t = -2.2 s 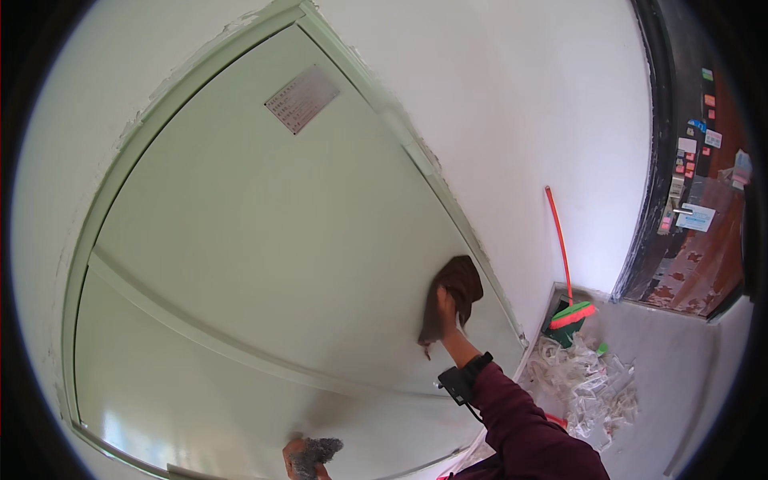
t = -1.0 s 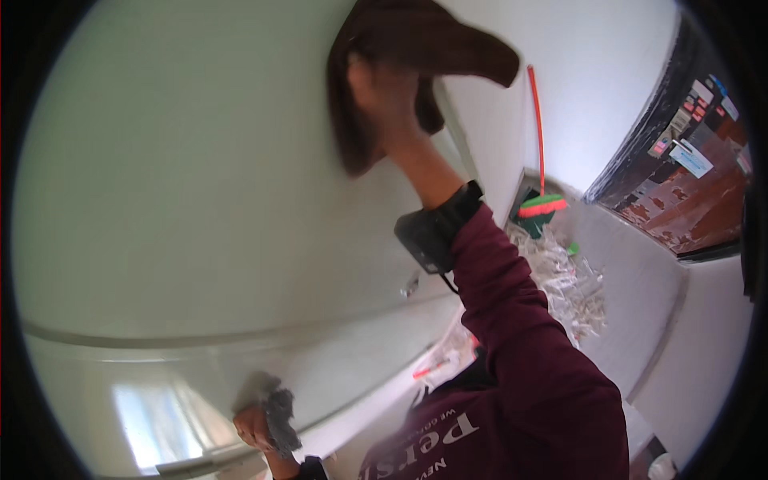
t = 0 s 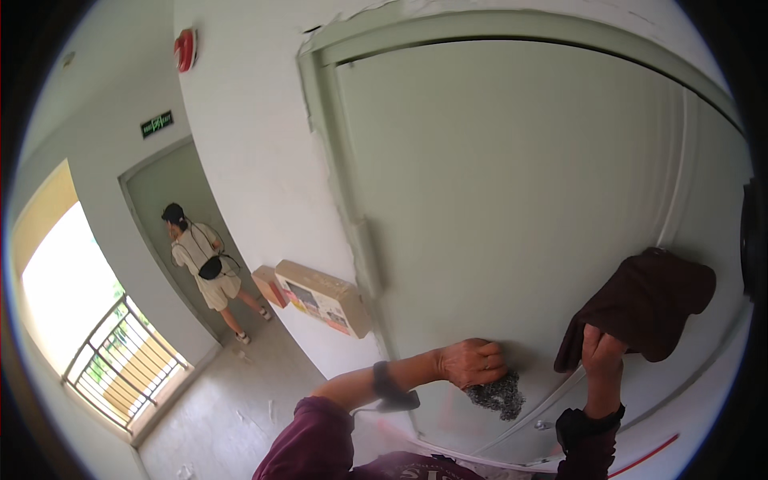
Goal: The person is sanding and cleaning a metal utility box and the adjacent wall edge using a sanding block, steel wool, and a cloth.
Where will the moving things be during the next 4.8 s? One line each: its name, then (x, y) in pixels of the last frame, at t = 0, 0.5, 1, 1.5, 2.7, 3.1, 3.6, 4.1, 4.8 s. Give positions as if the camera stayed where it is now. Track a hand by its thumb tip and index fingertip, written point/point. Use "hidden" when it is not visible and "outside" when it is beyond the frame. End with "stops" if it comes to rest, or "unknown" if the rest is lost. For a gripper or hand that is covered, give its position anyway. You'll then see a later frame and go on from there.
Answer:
brown cloth: (642, 302) (479, 259) (454, 235) (394, 224) (558, 324) (417, 317) (356, 311) (295, 296) (351, 309)
steel wool scrubber: (497, 394) (446, 402) (374, 421) hidden (394, 401) (345, 417) (321, 430) (329, 434) (325, 442)
left hand: (487, 380)/(501, 370) (444, 414)/(447, 388) (376, 423)/(371, 413) (355, 409)/(368, 405) (391, 405)/(397, 390) (351, 422)/(350, 413) (324, 436)/(323, 427) (332, 437)/(334, 432) (326, 446)/(330, 444)
right hand: (586, 325)/(597, 302) (460, 301)/(458, 256) (429, 259)/(438, 209) (404, 264)/(405, 239) (566, 293)/(564, 297) (406, 314)/(395, 305) (339, 315)/(323, 295) (285, 310)/(281, 291) (331, 327)/(325, 308)

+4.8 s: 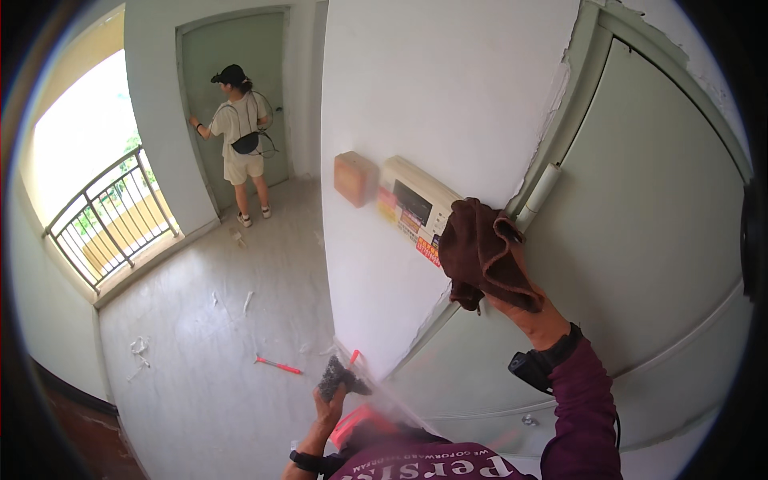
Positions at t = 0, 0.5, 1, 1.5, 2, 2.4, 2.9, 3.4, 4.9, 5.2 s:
brown cloth: (482, 252) (396, 190) (343, 316) (435, 316) (449, 230) (416, 202) (388, 204) (381, 200) (377, 200) (365, 190)
steel wool scrubber: (341, 378) (339, 382) (301, 402) (331, 384) (347, 380) (342, 382) (321, 392) (321, 397) (327, 398) (317, 402)
left hand: (341, 383)/(345, 381) (341, 386)/(345, 383) (303, 404)/(305, 402) (332, 388)/(336, 387) (348, 386)/(352, 384) (346, 390)/(350, 390) (325, 399)/(329, 395) (327, 404)/(329, 400) (331, 404)/(333, 401) (321, 407)/(325, 407)
right hand: (447, 262)/(451, 239) (393, 206)/(391, 189) (338, 293)/(332, 295) (457, 310)/(438, 277) (453, 218)/(458, 194) (399, 175)/(401, 164) (376, 168)/(377, 168) (359, 163)/(362, 160) (363, 167)/(364, 165) (352, 155)/(356, 156)

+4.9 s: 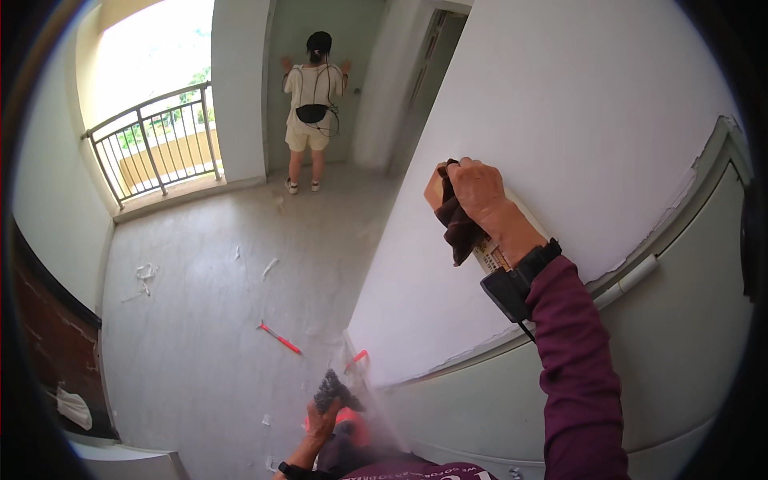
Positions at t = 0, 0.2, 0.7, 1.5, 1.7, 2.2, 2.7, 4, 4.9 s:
brown cloth: (457, 216) (447, 202) (432, 140) (407, 269) (383, 301) (403, 341) (409, 317) (470, 187) (433, 248)
steel wool scrubber: (335, 391) (323, 392) (319, 406) (360, 385) (374, 361) (374, 360) (368, 344) (329, 397) (332, 395)
left hand: (337, 398)/(339, 396) (326, 398)/(329, 399) (323, 411)/(326, 415) (362, 384)/(357, 353) (378, 368)/(367, 326) (377, 373)/(384, 346) (374, 351)/(366, 318) (335, 405)/(337, 392) (338, 405)/(340, 395)
right hand: (455, 180)/(456, 178) (446, 163)/(449, 166) (453, 108)/(453, 97) (431, 238)/(423, 225) (399, 293)/(387, 282) (421, 328)/(392, 306) (415, 315)/(413, 300) (456, 177)/(460, 168) (437, 239)/(432, 231)

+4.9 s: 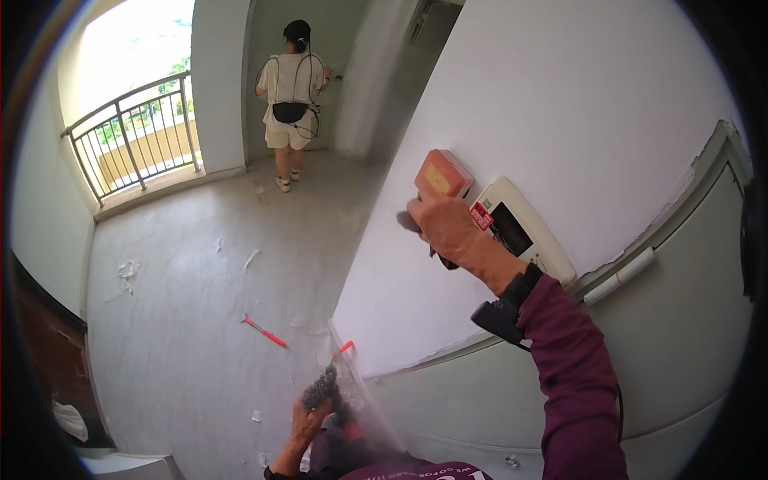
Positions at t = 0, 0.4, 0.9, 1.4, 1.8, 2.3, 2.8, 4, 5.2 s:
brown cloth: (422, 234) (442, 239) (434, 274) (484, 299) (479, 278) (488, 286) (464, 393) (470, 427) (458, 440)
steel wool scrubber: (323, 390) (314, 402) (359, 373) (367, 389) (379, 375) (384, 360) (466, 266) (455, 265) (450, 266)
left hand: (330, 401)/(331, 390) (319, 412)/(320, 400) (359, 381)/(366, 370) (367, 396)/(374, 389) (374, 384)/(383, 376) (371, 364)/(392, 355) (473, 242)/(472, 223) (459, 247)/(461, 246) (452, 231)/(449, 234)
right hand: (426, 224)/(421, 216) (405, 230)/(404, 230) (448, 278)/(446, 274) (451, 301)/(452, 297) (487, 288)/(486, 285) (500, 293)/(495, 283) (459, 394)/(466, 380) (466, 428)/(478, 413) (454, 440)/(466, 426)

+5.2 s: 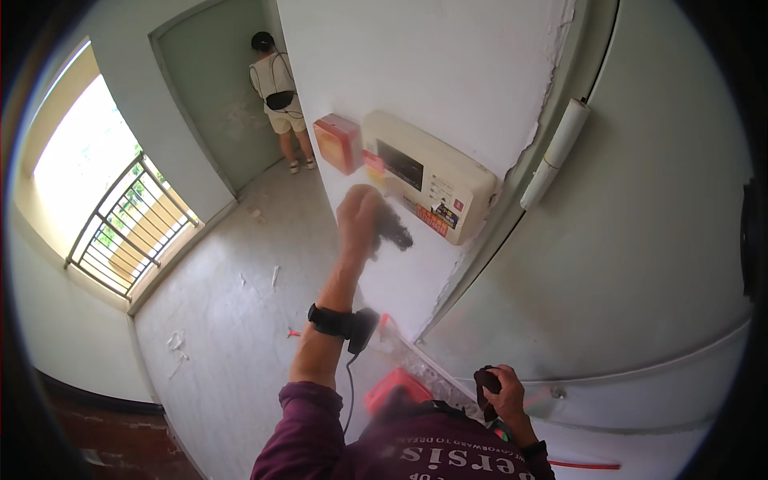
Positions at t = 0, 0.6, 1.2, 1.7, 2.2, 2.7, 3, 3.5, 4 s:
brown cloth: (486, 389) (483, 387) (467, 386) (479, 388) (481, 391) (479, 390) (476, 390) (476, 394) (482, 391)
steel wool scrubber: (390, 227) (399, 220) (300, 299) (371, 187) hidden hidden hidden (375, 209) (400, 306)
red and white sticker: (373, 161) (373, 161) (373, 161) (379, 167) (380, 168) (381, 168) (381, 169) (384, 168) (430, 287)
left hand: (375, 193)/(377, 196) (384, 188)/(377, 199) (307, 277)/(303, 275) (372, 155)/(368, 147) (380, 161)/(371, 167) (372, 167)/(364, 159) (374, 167)/(370, 166) (379, 181)/(369, 186) (405, 292)/(404, 288)
right hand: (483, 389)/(490, 373) (479, 389)/(487, 371) (464, 387)/(467, 370) (474, 389)/(480, 372) (477, 391)/(484, 374) (475, 391)/(482, 375) (472, 392)/(478, 376) (472, 395)/(478, 378) (478, 393)/(483, 376)

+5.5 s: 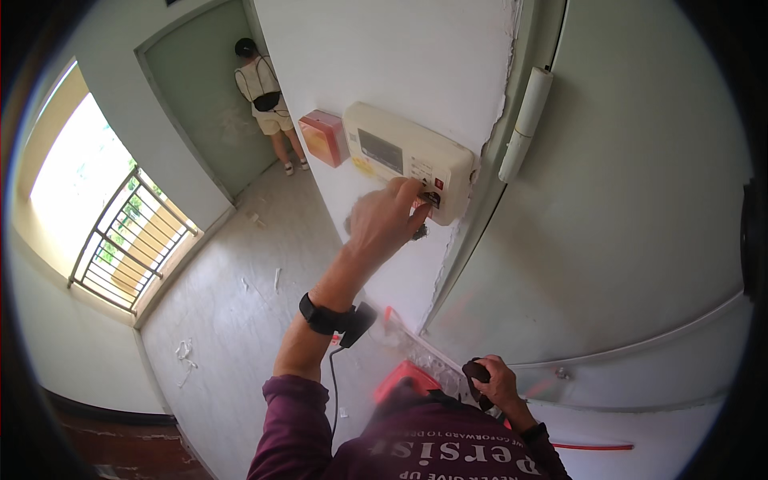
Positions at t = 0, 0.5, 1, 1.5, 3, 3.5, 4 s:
brown cloth: (476, 376) (478, 378) (490, 383) (477, 376) (466, 372) stops
steel wool scrubber: (410, 228) (405, 227) (398, 244) (437, 250) (348, 309) (349, 305) (334, 299)
left hand: (418, 201)/(415, 190) (416, 208)/(422, 197) (410, 212)/(399, 214) (423, 192)/(436, 213) (354, 289)/(348, 290) (347, 283)/(348, 274) (331, 274)/(330, 273)
right hand: (473, 378)/(478, 362) (473, 380)/(478, 365) (486, 384)/(493, 369) (474, 380)/(479, 362) (463, 376)/(465, 361) stops

